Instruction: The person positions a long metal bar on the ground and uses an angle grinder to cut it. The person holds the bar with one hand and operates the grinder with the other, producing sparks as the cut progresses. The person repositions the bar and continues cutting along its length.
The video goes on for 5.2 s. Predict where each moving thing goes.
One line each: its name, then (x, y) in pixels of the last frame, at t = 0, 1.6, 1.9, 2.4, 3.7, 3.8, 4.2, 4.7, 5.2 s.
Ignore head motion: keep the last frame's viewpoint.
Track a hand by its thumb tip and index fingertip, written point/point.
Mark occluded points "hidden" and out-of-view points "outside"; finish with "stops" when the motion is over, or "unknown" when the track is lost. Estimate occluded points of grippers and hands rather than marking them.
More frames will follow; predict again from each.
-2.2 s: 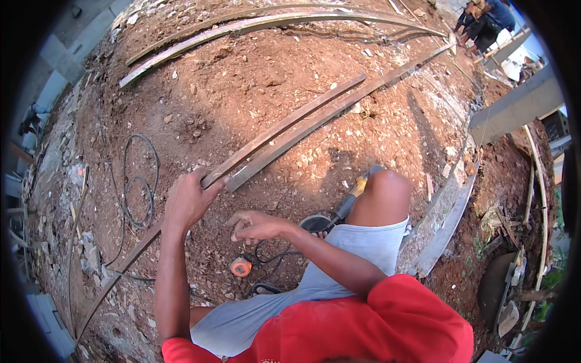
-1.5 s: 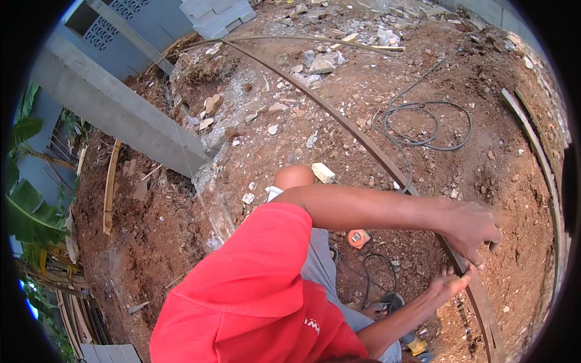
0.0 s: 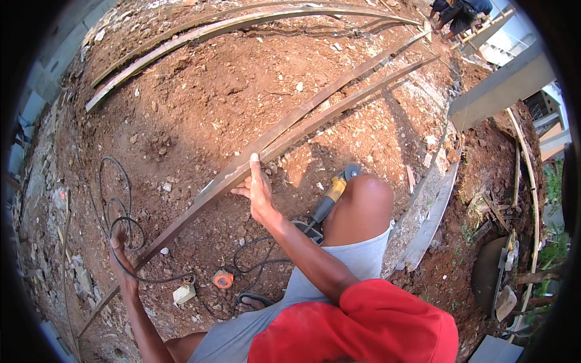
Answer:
long rusty metal bar: (216, 185) (234, 207) (251, 199) (261, 174) (228, 209) (248, 187) (276, 168) (263, 164) (265, 166)
black power cable: (127, 220) (181, 205) stops
left hand: (113, 239)/(118, 226) (173, 262)/(163, 261) (183, 270)/(158, 268) (189, 262)/(163, 265) (155, 345)/(131, 324) (150, 332)/(133, 318) (141, 335)/(131, 328) (178, 244)/(175, 237) (195, 266)/(182, 260)
right hand: (257, 156)/(237, 168) (343, 137)/(334, 142) (364, 125)/(348, 124) (346, 97)/(331, 99) (299, 125)/(298, 123) (302, 125)/(300, 123) (301, 132)/(306, 123) (319, 102)/(315, 116) (310, 114)/(308, 113)

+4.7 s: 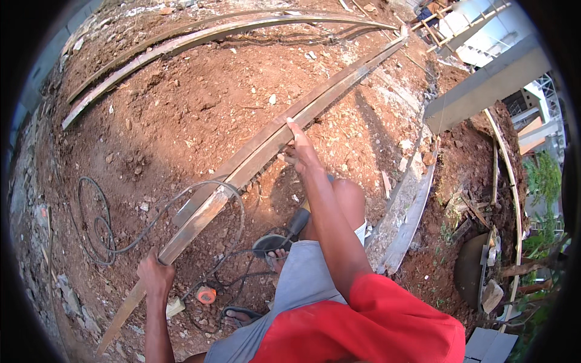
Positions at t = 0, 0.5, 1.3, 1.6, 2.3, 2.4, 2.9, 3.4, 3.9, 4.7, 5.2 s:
long rusty metal bar: (238, 181) (240, 183) (250, 187) (249, 192) (230, 207) (225, 214) (236, 221) (238, 227) (238, 231) (238, 233) (228, 230)
left hand: (159, 264)/(155, 256) (177, 285)/(165, 278) (185, 288)/(168, 288) (178, 294)/(160, 295) (133, 280)/(121, 285) (133, 282)/(123, 290) (143, 313)/(130, 309) (139, 338)/(132, 337) (143, 336)/(135, 335) (150, 339)/(142, 340) (145, 335)/(138, 337)
right hand: (293, 116)/(289, 129) (284, 129)/(283, 127) (300, 119)/(294, 127) (287, 130)/(288, 132) (270, 144)/(268, 146) (272, 141)/(268, 144) (296, 139)/(297, 153) (312, 134)/(312, 151) (310, 137)/(312, 152) (305, 135)/(307, 152) (299, 129)/(300, 144)

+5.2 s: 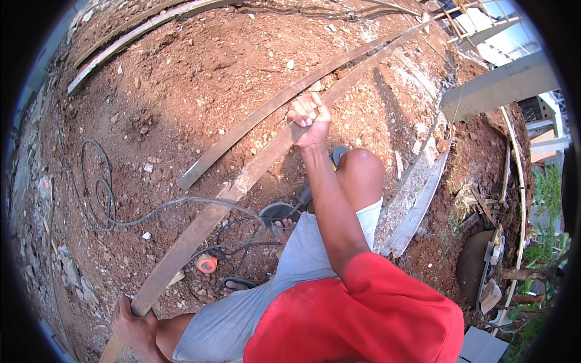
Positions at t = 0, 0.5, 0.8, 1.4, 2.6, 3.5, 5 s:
long rusty metal bar: (237, 190) (240, 162) (222, 153) (231, 158) (221, 142) (199, 136) (212, 136)
yellow and black angle grinder: (306, 193) (306, 193) (306, 193) (306, 193) (306, 193) (306, 193) (344, 72)
black power cable: (154, 211) (154, 211) (154, 211) (63, 304) (138, 318) (151, 340) (109, 297)
left hand: (139, 304)/(131, 306) (133, 258)/(120, 250) (134, 234)/(122, 227) (142, 231)/(121, 210) (160, 225)/(144, 211) (119, 231)/(115, 227) (84, 243)/(79, 230)
right hand: (319, 94)/(319, 109) (300, 89)/(297, 97) (254, 152)/(248, 166) (109, 322)/(94, 301) (304, 180)/(309, 163) (348, 194)/(348, 194) (312, 59)/(308, 45)

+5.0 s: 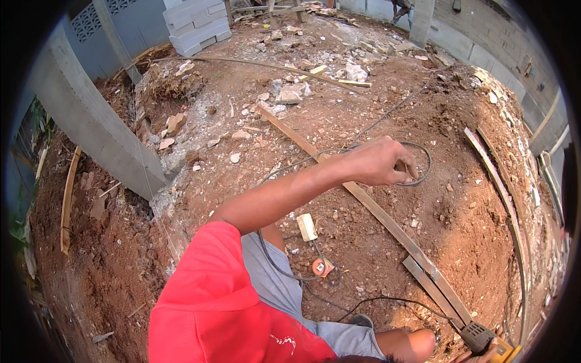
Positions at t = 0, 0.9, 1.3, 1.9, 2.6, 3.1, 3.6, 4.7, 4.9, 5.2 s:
yellow and black angle grinder: (492, 348) (425, 298) (426, 310) (425, 308) (423, 304) (421, 300) (420, 298) (431, 301) (431, 299) (434, 295)
black power cable: (304, 162) (282, 175) stops
left hand: (404, 184)/(409, 177) (375, 326)/(384, 325) (380, 318)/(389, 307) (380, 315)/(392, 304) (408, 287)/(412, 276) (428, 282)/(426, 286) (424, 276)/(418, 277) (397, 322)/(394, 313) (389, 326)/(396, 314) (391, 319)/(402, 301)
right hand: (497, 331)/(502, 325) (428, 298)/(431, 287) (431, 305)/(436, 300) (431, 300)/(434, 297) (427, 300)/(433, 293) (421, 297)/(428, 288) (419, 295)/(428, 285) (427, 297)/(433, 290) (426, 296)/(433, 288) (433, 291)/(434, 286)

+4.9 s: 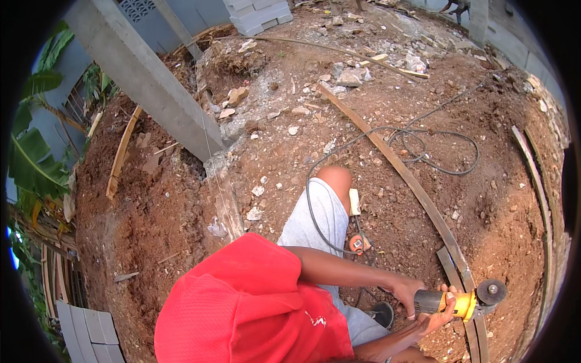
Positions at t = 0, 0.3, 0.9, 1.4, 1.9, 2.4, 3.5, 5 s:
left hand: (407, 317)/(418, 308) (412, 311)/(427, 295) (417, 307)/(428, 292) (411, 309)/(424, 291) (404, 299)/(420, 287) (407, 294)/(424, 282) stops
right hand: (451, 295)/(460, 290) (459, 291)/(462, 287) (466, 291)/(465, 288) (456, 296)/(461, 295) stops

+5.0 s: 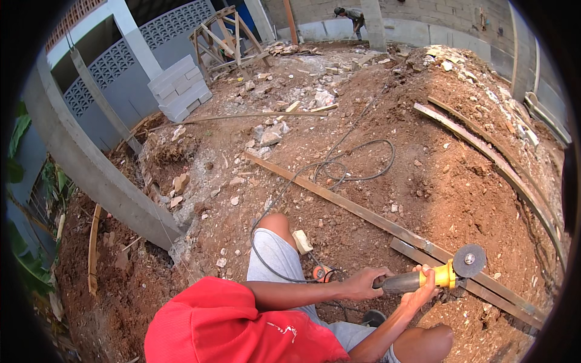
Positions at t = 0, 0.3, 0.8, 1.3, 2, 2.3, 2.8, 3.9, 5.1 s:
long rusty metal bar: (427, 247) (427, 247) (427, 247) (427, 247) (427, 247) (427, 247) (427, 247) (430, 259) (420, 263)
yellow and black angle grinder: (430, 278) (430, 277) (431, 277) (432, 277) (431, 280) (431, 284) (438, 298) (427, 302) (419, 306)
left hand: (381, 292)/(393, 275) (381, 292)/(393, 275) (381, 292)/(393, 275) (381, 293)/(393, 275) (380, 295)/(395, 275) (384, 299)/(398, 282) (390, 311)/(402, 298) (380, 228)/(387, 211) (374, 227)/(378, 223)
right hand: (428, 268)/(432, 266) (429, 267)/(433, 266) (429, 267)/(432, 266) (428, 269)/(429, 267) (428, 271)/(432, 268) (430, 276)/(435, 274) (437, 291)/(436, 292) (417, 300)/(423, 298) (409, 303)/(418, 302)

